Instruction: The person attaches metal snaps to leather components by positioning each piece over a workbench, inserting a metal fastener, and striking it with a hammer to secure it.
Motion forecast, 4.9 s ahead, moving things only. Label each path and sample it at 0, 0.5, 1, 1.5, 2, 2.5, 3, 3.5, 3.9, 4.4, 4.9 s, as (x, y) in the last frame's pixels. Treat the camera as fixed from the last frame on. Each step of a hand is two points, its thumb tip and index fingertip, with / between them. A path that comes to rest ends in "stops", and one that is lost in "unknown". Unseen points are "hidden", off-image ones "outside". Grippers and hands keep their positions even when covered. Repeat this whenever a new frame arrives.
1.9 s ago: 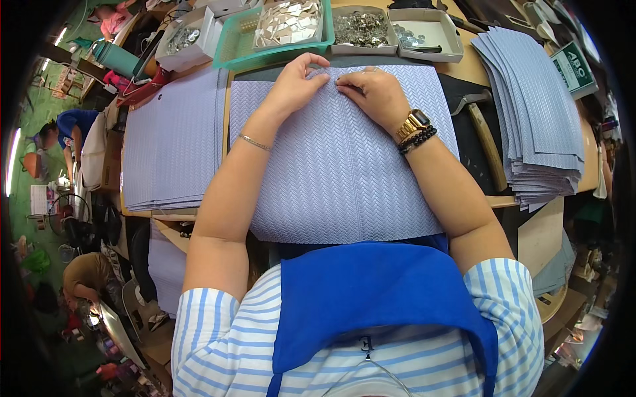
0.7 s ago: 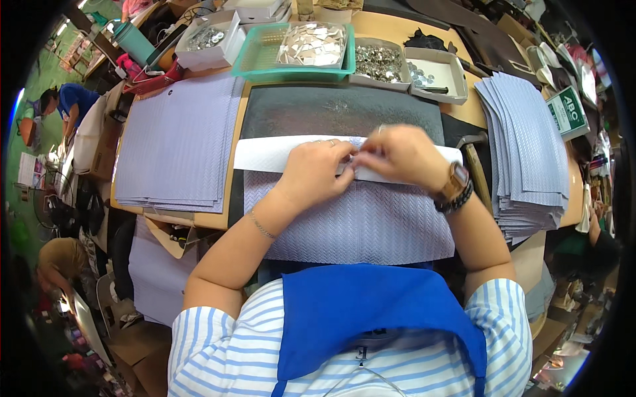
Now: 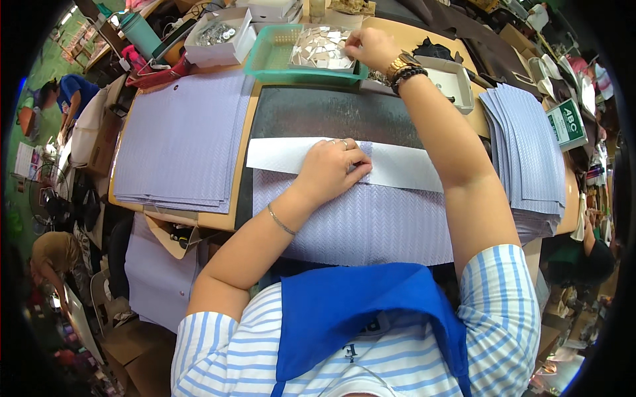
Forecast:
lavender woven leather panel: (356, 201) (354, 208) (354, 210) (354, 209) (354, 218) (353, 208) (360, 205) (358, 205) stops
round metal washer: hidden hidden hidden hidden hidden hidden hidden hidden (405, 103) (359, 164) (366, 165)
left hand: (368, 168)/(364, 163) (354, 165)/(362, 133) (354, 162)/(356, 137) (354, 162)/(354, 136) (353, 162)/(352, 137) (353, 164)/(353, 157) (364, 165)/(361, 161) (360, 165)/(356, 161) (359, 172)/(359, 158) (362, 173)/(362, 138) (364, 168)/(362, 158)
right hand: (350, 51)/(352, 46) (371, 160)/(367, 155) (368, 163)/(368, 152) (368, 161)/(367, 149) (365, 163)/(367, 150) (366, 162)/(366, 149) (431, 84)/(434, 80) (424, 86)/(426, 82) (409, 107)/(404, 101) (367, 163)/(361, 156) (474, 187)/(483, 173)

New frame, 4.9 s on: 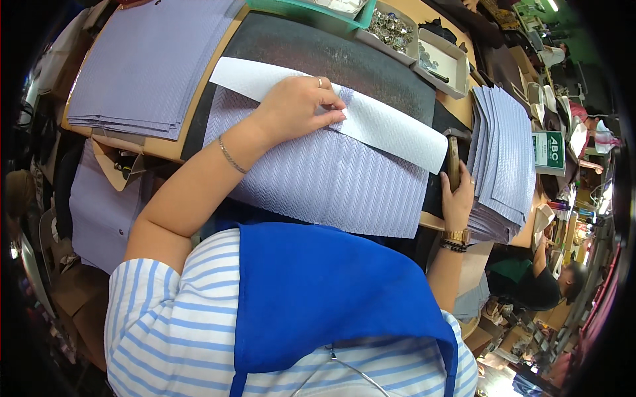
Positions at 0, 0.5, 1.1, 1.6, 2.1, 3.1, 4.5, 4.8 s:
lavender woven leather panel: (323, 161) (319, 160) (317, 161) (318, 160) (317, 159) (318, 160) (325, 139) (325, 139)
wooden-handled hammer: (454, 159) (461, 148) (390, 144) (391, 144) (390, 141) (376, 121) (471, 153) (469, 156)
left hand: (340, 117)/(340, 106) (338, 106)/(333, 102) (341, 112)/(336, 105) (339, 110)/(338, 105) (333, 114)/(330, 107) (335, 127)/(333, 48) (204, 251)/(207, 258) (172, 193)/(180, 196)
right hand: (446, 172)/(458, 161) (446, 170)/(445, 158) (386, 177)/(393, 154) (387, 176)/(393, 154) (385, 177)/(403, 139) (395, 159)/(381, 111) (454, 168)/(465, 154) (455, 166)/(471, 151)

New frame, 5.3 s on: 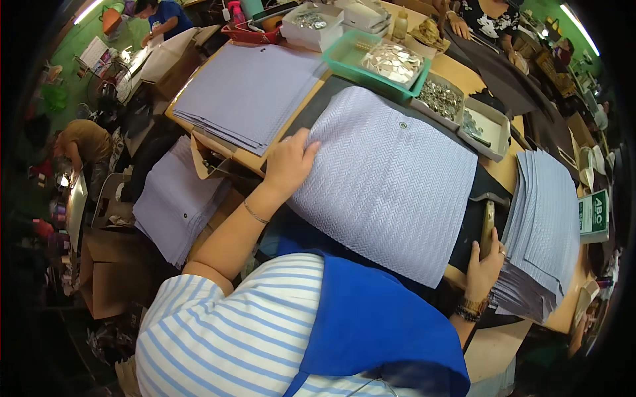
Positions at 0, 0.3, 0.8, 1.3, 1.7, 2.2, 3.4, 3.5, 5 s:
lavender woven leather panel: (381, 186) (278, 96) (259, 93) (256, 87) stops
lavender woven leather panel: (553, 213) (553, 213) (556, 216) (383, 175) (374, 186) (374, 184) (377, 189) stops
metal snap fastener: (403, 125) (297, 37) (268, 48) stops
metal snap fastener: hidden hidden hidden hidden hidden (431, 100) (411, 133) (412, 135) hidden
left hand: (321, 146)/(307, 129) (211, 52)/(203, 50) (247, 93)/(231, 77) (300, 105)/(336, 129) (294, 168)/(298, 145) (350, 132)/(356, 123) (397, 129)/(400, 119) (395, 128)/(399, 116) (394, 136)/(404, 128)
right hand: (479, 244)/(497, 227) (529, 241)/(537, 231) (541, 237)/(550, 231) (435, 110)/(437, 107) (436, 108)/(438, 102) (430, 101)/(433, 98) (408, 139)/(413, 132) (410, 139)/(414, 133) (406, 147)/(411, 139)

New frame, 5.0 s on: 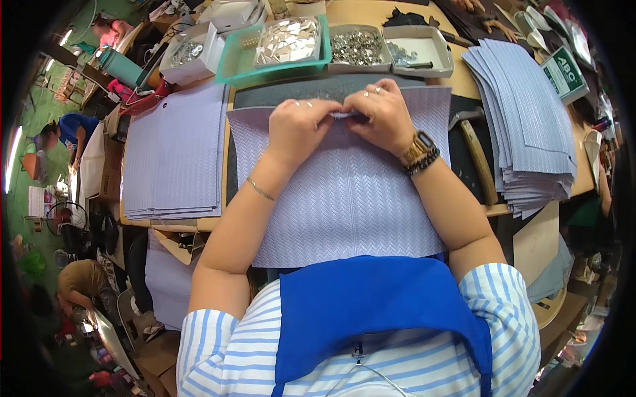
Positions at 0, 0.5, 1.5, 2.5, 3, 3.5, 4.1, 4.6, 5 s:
lavender woven leather panel: (346, 184) (346, 192) stops
wooden-handled hammer: (476, 151) (476, 151) (476, 151) (476, 151) hidden hidden hidden hidden (492, 139)
left hand: (331, 117)/(337, 104) (348, 145)/(344, 139) (344, 144)/(338, 112) (339, 133)/(335, 112) (343, 136)/(344, 133) (348, 137)/(347, 133) (347, 143)/(340, 116) (347, 141)/(346, 131) (346, 138)/(343, 133)
right hand: (350, 121)/(351, 112) (331, 63)/(332, 62) (356, 133)/(352, 126) (353, 130)/(357, 120) (382, 72)/(379, 66) (406, 51)/(407, 48) (350, 135)/(342, 130) (454, 115)/(454, 101) (476, 149)/(481, 136)

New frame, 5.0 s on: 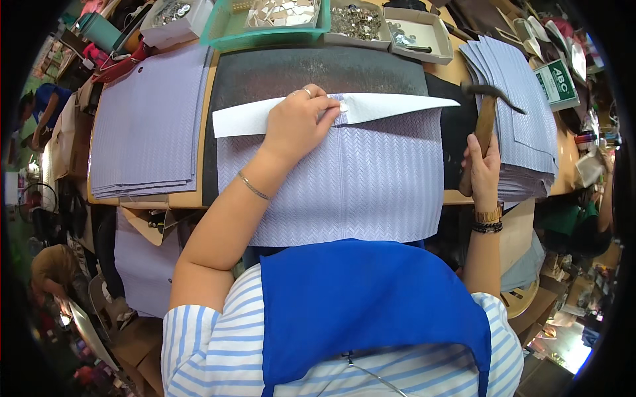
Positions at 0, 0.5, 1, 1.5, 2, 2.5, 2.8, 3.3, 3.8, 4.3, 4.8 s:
lavender woven leather panel: (338, 171) (335, 171) (331, 172) (328, 173) (327, 172) (309, 143) (168, 132) (155, 120) (141, 122) stops
lavender woven leather panel: (524, 96) (524, 96) (524, 96) (524, 96) (524, 96) (524, 96) (524, 96) (525, 99) (330, 163) (310, 145) (298, 152)
wooden-handled hammer: (483, 129) (387, 118) (385, 119) (370, 108) (451, 114) (454, 113) (464, 138) stops
metal snap fastener: hidden hidden hidden hidden hidden (326, 72) (157, 67) (143, 67) (134, 73) stops
left hand: (337, 110)/(334, 105) (333, 112)/(329, 106) (339, 118)/(333, 98) (346, 125)/(307, 56) (298, 123)/(284, 68) (224, 119)/(221, 109) (104, 107)/(77, 108) (151, 106)/(126, 104) (233, 110)/(262, 115) (217, 140)/(210, 115) (292, 71)/(294, 55)
right hand: (467, 136)/(471, 124) (398, 147)/(398, 103) (398, 144)/(388, 102) (405, 130)/(363, 96) (445, 136)/(454, 102) (446, 130)/(452, 106) (518, 119)/(526, 105) (523, 125)/(527, 118) (360, 145)/(348, 121) (350, 38)/(357, 26) (365, 18)/(362, 15)

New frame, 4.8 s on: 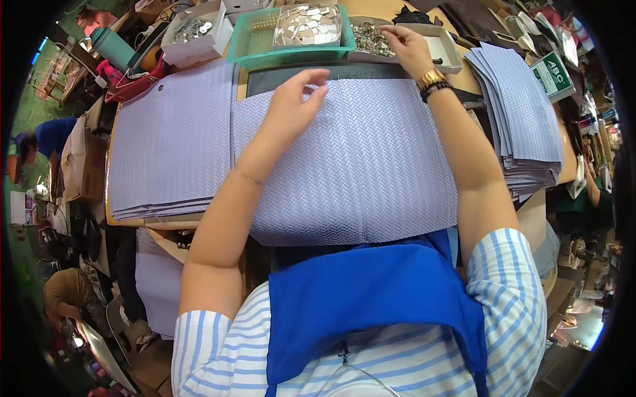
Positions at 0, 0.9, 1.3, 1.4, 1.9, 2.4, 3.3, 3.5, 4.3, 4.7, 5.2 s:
lavender woven leather panel: (348, 161) (348, 161) (348, 161) (348, 161) (342, 163) (341, 164) (341, 164) (348, 165) (349, 179) stops
metal snap fastener: (382, 31) (345, 87) (340, 85) (339, 86) (343, 92) (339, 95) (338, 92) hidden hidden hidden hidden
left hand: (322, 88)/(322, 72) (339, 91)/(344, 84) (340, 90)/(335, 73) (341, 91)/(335, 72) (325, 92)/(318, 72) (328, 86)/(325, 77) (328, 88)/(324, 76) (328, 98)/(331, 83) (351, 139)/(346, 138) stops
right hand: (379, 35)/(376, 32) (348, 91)/(347, 83) (345, 98)/(342, 85) (345, 98)/(342, 84) (344, 97)/(346, 89) (341, 101)/(344, 93) (339, 96)/(340, 82) (346, 103)/(346, 91) (339, 18)/(340, 15) (322, 23)/(323, 20) (325, 11)/(324, 9)

